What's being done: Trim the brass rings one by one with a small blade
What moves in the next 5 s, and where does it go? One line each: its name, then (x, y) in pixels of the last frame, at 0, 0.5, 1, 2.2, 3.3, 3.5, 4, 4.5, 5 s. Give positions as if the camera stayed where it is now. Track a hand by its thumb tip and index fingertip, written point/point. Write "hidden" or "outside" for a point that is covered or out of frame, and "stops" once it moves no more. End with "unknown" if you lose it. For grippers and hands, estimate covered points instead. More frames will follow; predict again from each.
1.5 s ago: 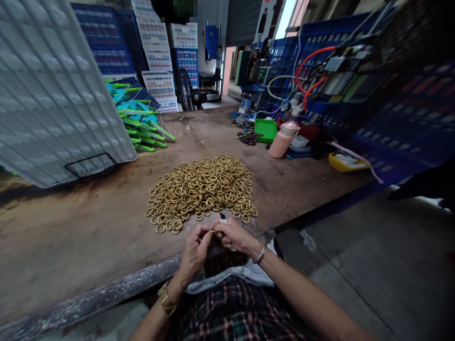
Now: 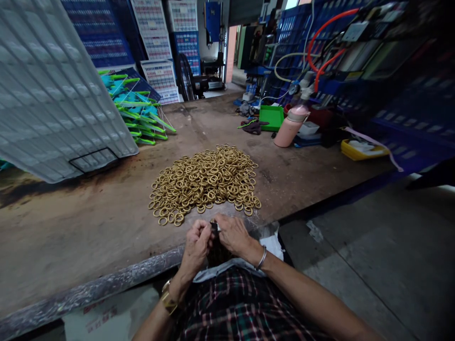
small trimming blade: (216, 227) (219, 215) (217, 221) (216, 221) (211, 232) (212, 225) (201, 214) (215, 209) (217, 214)
brass ring: hidden hidden hidden hidden hidden hidden hidden (206, 211) (205, 223)
left hand: (212, 223)/(210, 231) (210, 228)/(208, 236) (203, 225)/(202, 233) (204, 229)/(205, 231) (205, 230)/(204, 234) (206, 234)/(205, 238) (193, 231)/(194, 235) (197, 222)/(197, 224) (203, 222)/(204, 223)
right hand: (221, 229)/(214, 224) (224, 220)/(219, 217) (208, 223)/(207, 230) (207, 222)/(208, 229) (214, 234)/(208, 230) (219, 228)/(213, 225) (207, 217)/(202, 211) (209, 211)/(208, 214) (205, 218)/(210, 221)

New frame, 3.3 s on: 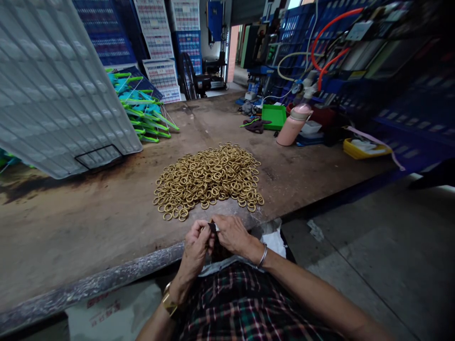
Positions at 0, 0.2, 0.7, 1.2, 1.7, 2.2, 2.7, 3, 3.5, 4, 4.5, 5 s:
small trimming blade: (215, 227) (215, 220) (205, 210) (219, 205) (221, 209) (221, 214) (218, 214) (214, 226) (211, 230) (219, 206) (220, 197) (230, 203)
brass ring: hidden hidden hidden (210, 207) (209, 218) (210, 225) (208, 224) (207, 224) (207, 225) (222, 252) hidden hidden
brass ring: hidden hidden hidden hidden hidden hidden hidden hidden hidden hidden (216, 203) (221, 212)
left hand: (210, 224)/(209, 228) (212, 228)/(210, 232) (198, 225)/(199, 230) (202, 217)/(202, 219) (208, 217)/(208, 218) (209, 222)/(210, 225) (208, 224)/(208, 230) (206, 223)/(206, 228) (207, 224)/(206, 230) (226, 249)/(224, 256) (221, 247)/(218, 246) (220, 249)/(220, 256)
right hand: (218, 228)/(212, 225) (223, 223)/(217, 220) (211, 213)/(206, 207) (213, 207)/(212, 210) (210, 213)/(214, 216) (211, 219)/(214, 221) (211, 218)/(210, 222) (216, 228)/(210, 229) (217, 231)/(210, 228) (225, 209)/(218, 203) (223, 200)/(217, 196) (223, 203)/(218, 204)

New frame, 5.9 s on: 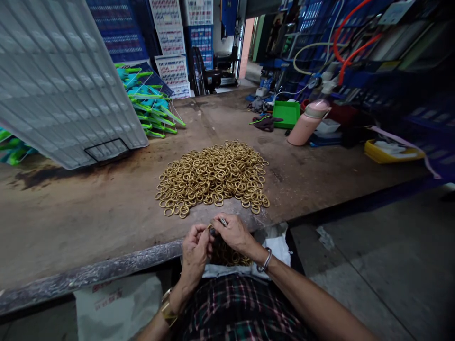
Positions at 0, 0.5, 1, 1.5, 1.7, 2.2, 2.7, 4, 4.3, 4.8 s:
small trimming blade: (223, 222) (221, 226) (215, 230) (214, 230) (214, 232) (225, 203) (217, 198) (220, 223) (219, 228) (223, 227)
brass ring: (211, 228) (213, 226) (211, 227) (210, 227) (209, 227) (211, 236) (204, 238) hidden hidden hidden
left hand: (209, 227)/(209, 230) (209, 227)/(211, 233) (210, 227)/(212, 233) (210, 228)/(211, 235) (211, 228)/(211, 236) (210, 230)/(212, 237) (203, 223)/(204, 232) (205, 229)/(207, 237) (205, 238)/(209, 247) (207, 238)/(210, 246)
right hand: (214, 221)/(214, 230) (218, 226)/(214, 228) (221, 233)/(214, 232) (219, 233)/(213, 230) (219, 233)/(213, 231) (225, 205)/(223, 200) (217, 200)/(216, 193) (209, 223)/(211, 232) (208, 229)/(209, 237) (213, 226)/(209, 231)

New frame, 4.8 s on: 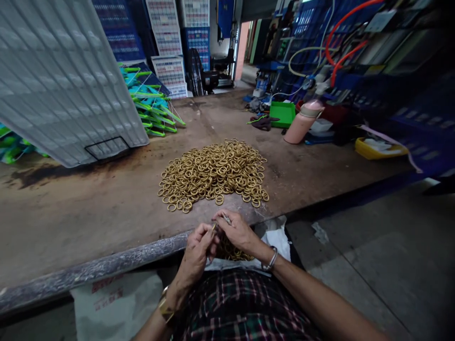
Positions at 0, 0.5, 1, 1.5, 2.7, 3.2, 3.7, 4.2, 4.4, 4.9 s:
small trimming blade: (227, 219) (220, 227) (224, 206) (222, 197) (231, 199) (230, 204) (221, 214) (229, 202) (221, 199) (221, 201)
brass ring: (215, 228) (215, 224) (214, 224) (204, 228) hidden hidden hidden hidden hidden hidden
brass ring: hidden hidden hidden (218, 200) (219, 204) (219, 211) (218, 211) (224, 216) (208, 229) (205, 224)
left hand: (212, 229)/(215, 238) (215, 224)/(216, 234) (213, 222)/(218, 235) (208, 215)/(207, 219) (221, 204)/(220, 213) (220, 209)/(220, 218) (219, 209)/(217, 217) (222, 216)/(221, 226) (212, 211)/(213, 217) (211, 205)/(210, 208)
right hand: (217, 219)/(213, 223) (225, 230)/(216, 230) (226, 209)/(222, 204) (223, 200)/(221, 195) (222, 201)/(223, 207) (221, 202)/(223, 210) (227, 218)/(219, 217) (230, 205)/(227, 203) (221, 200)/(223, 196) (226, 206)/(220, 200)

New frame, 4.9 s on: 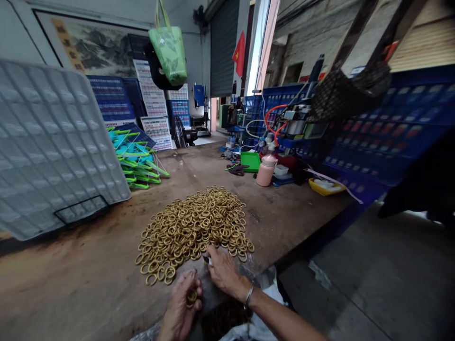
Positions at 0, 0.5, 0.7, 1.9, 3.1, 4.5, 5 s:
small trimming blade: (208, 260) (212, 264) (214, 263) (209, 285) (210, 257) (216, 247) (211, 259)
brass ring: hidden (203, 272) (204, 276) (204, 282) (176, 299) hidden hidden
brass ring: hidden hidden hidden hidden hidden (209, 259) (201, 274)
left hand: (196, 271)/(196, 273) (203, 273)/(202, 272) (209, 276)/(208, 277) (203, 283)/(203, 293) (178, 274)/(178, 283) (199, 270)/(198, 267) (201, 273)/(203, 275)
right hand: (213, 266)/(206, 259) (205, 264)/(204, 273) (206, 266)/(207, 274) (214, 288)/(206, 285) (214, 260)/(207, 254) (207, 250)/(204, 252) (200, 265)/(204, 273)

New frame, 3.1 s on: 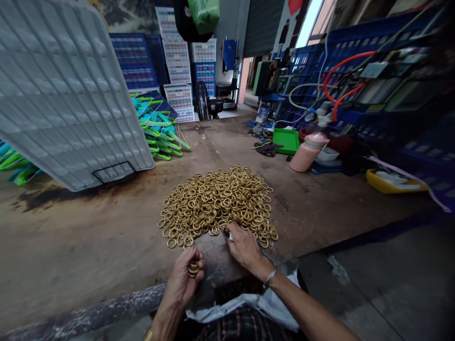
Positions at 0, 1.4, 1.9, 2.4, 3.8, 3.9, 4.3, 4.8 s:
small trimming blade: (228, 235) (236, 228) (231, 239) (227, 244) (220, 243) (217, 239) (212, 234) (223, 237)
brass ring: hidden (228, 238) (219, 251) (215, 254) (209, 260) (196, 276) (191, 268) hidden
left hand: (196, 246)/(195, 253) (217, 247)/(216, 244) (219, 251)/(221, 253) (215, 253)/(215, 259) (205, 259)/(205, 267) (199, 256)/(201, 264) (193, 251)/(195, 254) (204, 243)/(205, 245)
right hand: (231, 238)/(225, 231) (226, 229)/(223, 230) (218, 243)/(222, 251) (216, 247)/(218, 256) (225, 248)/(218, 241) (220, 244)/(215, 234) (216, 237)/(211, 230) (215, 238)/(211, 237)

